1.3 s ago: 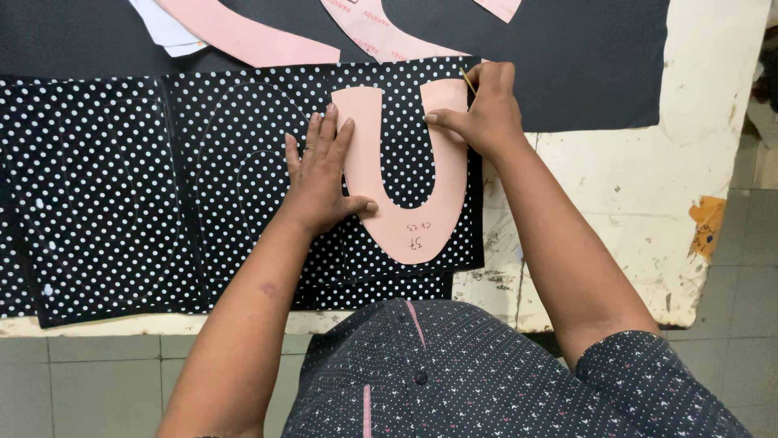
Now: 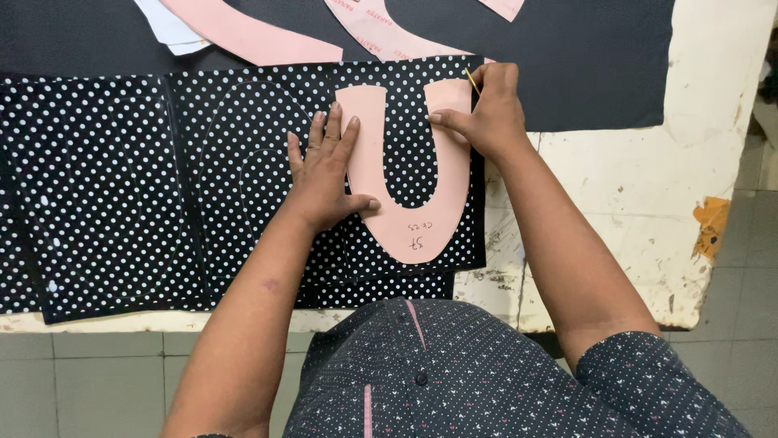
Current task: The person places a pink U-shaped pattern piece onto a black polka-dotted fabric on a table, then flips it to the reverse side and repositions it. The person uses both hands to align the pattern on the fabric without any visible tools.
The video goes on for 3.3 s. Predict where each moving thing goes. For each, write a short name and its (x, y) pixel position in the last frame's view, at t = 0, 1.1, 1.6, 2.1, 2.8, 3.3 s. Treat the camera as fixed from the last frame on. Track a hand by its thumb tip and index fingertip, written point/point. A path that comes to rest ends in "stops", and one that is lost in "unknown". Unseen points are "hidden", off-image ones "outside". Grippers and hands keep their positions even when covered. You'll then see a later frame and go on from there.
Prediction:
pink U-shaped pattern piece: (412, 220) (411, 220) (406, 214) (403, 207) stops
thin yellow marking pen: (473, 82) (498, 78) (477, 153) (470, 153) (468, 160) (470, 162)
right hand: (429, 119)/(476, 78) (476, 88)/(479, 77) (453, 191)/(469, 142) (450, 190)/(463, 141) (456, 201)/(461, 146) (456, 202)/(462, 148)

